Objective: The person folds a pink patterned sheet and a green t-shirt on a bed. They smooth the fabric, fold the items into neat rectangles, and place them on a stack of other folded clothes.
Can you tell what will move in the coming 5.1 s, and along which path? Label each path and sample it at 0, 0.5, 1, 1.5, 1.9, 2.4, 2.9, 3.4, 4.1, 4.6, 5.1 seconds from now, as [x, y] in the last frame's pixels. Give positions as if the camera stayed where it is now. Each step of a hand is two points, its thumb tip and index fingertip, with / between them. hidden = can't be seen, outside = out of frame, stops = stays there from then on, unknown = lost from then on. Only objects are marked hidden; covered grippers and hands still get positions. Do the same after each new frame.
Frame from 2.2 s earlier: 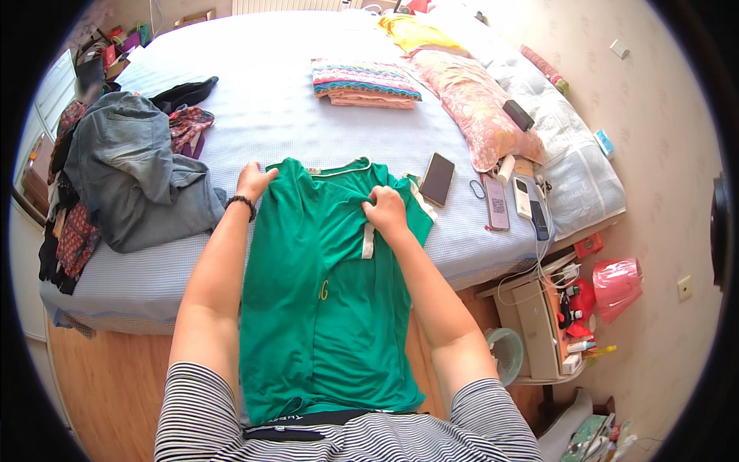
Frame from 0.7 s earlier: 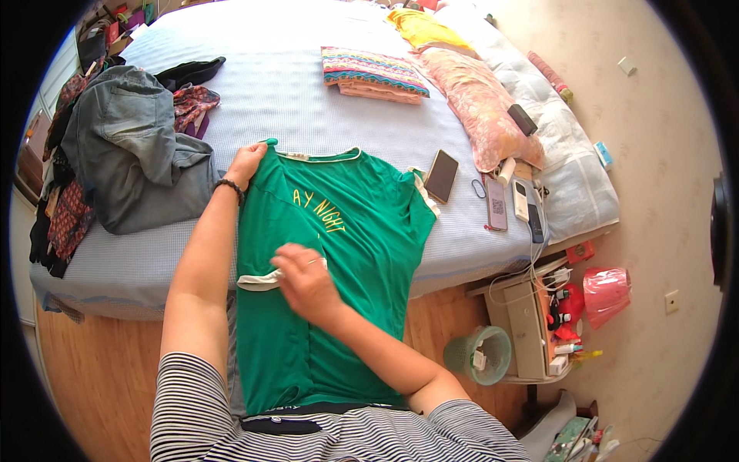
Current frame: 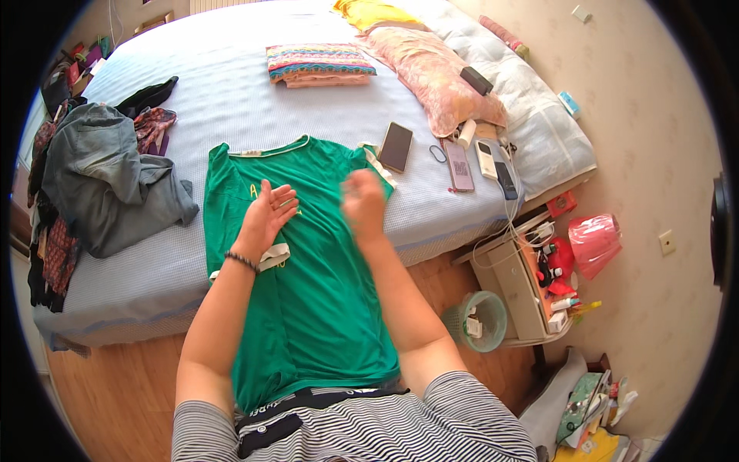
green t-shirt: [309, 268] [312, 266] [298, 278] [299, 293] [275, 283] [272, 273] [277, 267] [272, 267] [268, 278] [267, 283] [269, 289]
left hand: [264, 180]/[290, 189] [274, 181]/[299, 186] [226, 195]/[258, 190] [263, 156]/[264, 159] [206, 163]/[211, 166] [206, 165]/[210, 163] [281, 263]/[286, 246] [230, 237]/[228, 227] [219, 283]/[224, 269] [237, 389]/[255, 383] [252, 416]/[261, 402]
right hand: [340, 187]/[348, 182] [382, 188]/[389, 190] [367, 315]/[376, 289] [396, 361]/[398, 341] [311, 408]/[297, 384] [304, 185]/[292, 186] [296, 145]/[297, 142] [302, 160]/[313, 142] [330, 274]/[319, 254] [352, 360]/[324, 366] [355, 392]/[345, 385]

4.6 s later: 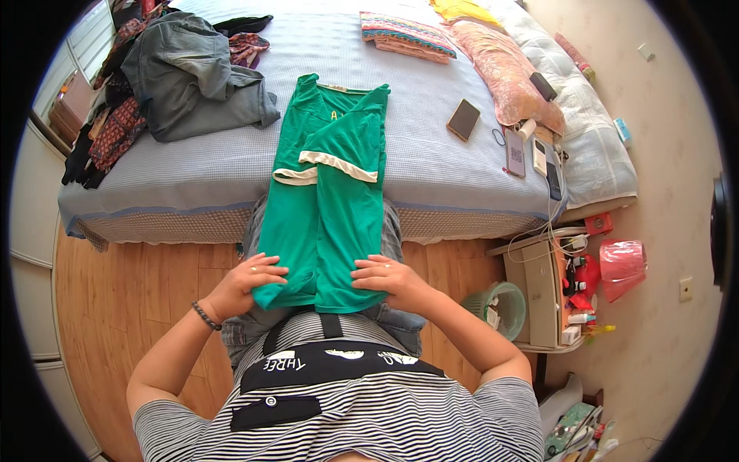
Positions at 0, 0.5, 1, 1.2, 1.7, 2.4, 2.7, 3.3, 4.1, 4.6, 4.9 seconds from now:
left hand: [261, 288]/[283, 284] [265, 321]/[282, 306] [291, 322]/[315, 312] [285, 325]/[312, 313] [268, 324]/[278, 311] [324, 306]/[325, 300] [326, 293]/[328, 291] [364, 305]/[366, 295] [379, 296]/[381, 291] [347, 285]/[340, 264] [341, 271]/[343, 266]
right hand: [384, 289]/[358, 285] [378, 322]/[372, 310] [353, 316]/[349, 302] [363, 331]/[348, 302] [382, 311]/[374, 292] [371, 316]/[374, 305] [375, 302]/[378, 291] [394, 300]/[399, 302] [391, 316]/[382, 299] [395, 325]/[401, 311] [384, 309]/[392, 296]

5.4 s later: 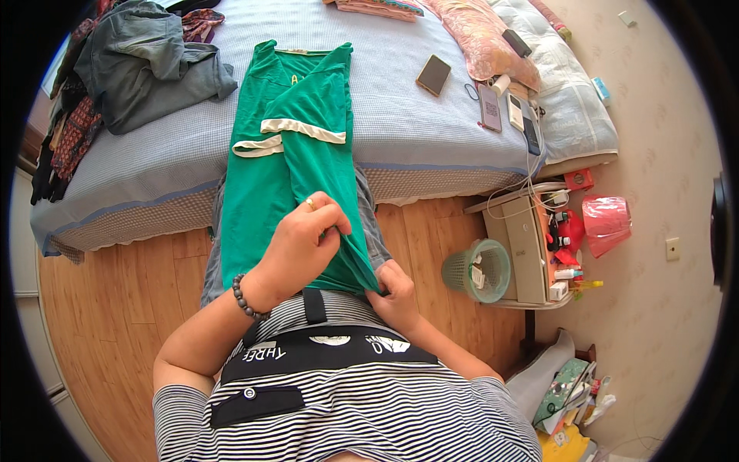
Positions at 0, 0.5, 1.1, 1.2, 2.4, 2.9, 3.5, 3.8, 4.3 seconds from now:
green t-shirt: [291, 164] [290, 169] [294, 134] [288, 120] [295, 119] [298, 105] [304, 109] [370, 34] [395, 31]
left hand: [331, 228]/[340, 231] [264, 301]/[277, 293] [233, 129]/[246, 135] [211, 115]/[237, 123] [227, 177]/[238, 173] [252, 76]/[235, 58] [275, 92]/[275, 89] [335, 11]/[331, 11] [303, 117]/[300, 90]
right hand: [371, 281]/[381, 282] [375, 302]/[360, 285] [358, 133]/[348, 137] [358, 120]/[347, 126] [363, 183]/[356, 179] [362, 83]/[373, 83] [343, 97]/[349, 88] [413, 25]/[416, 19] [412, 79]/[453, 85]

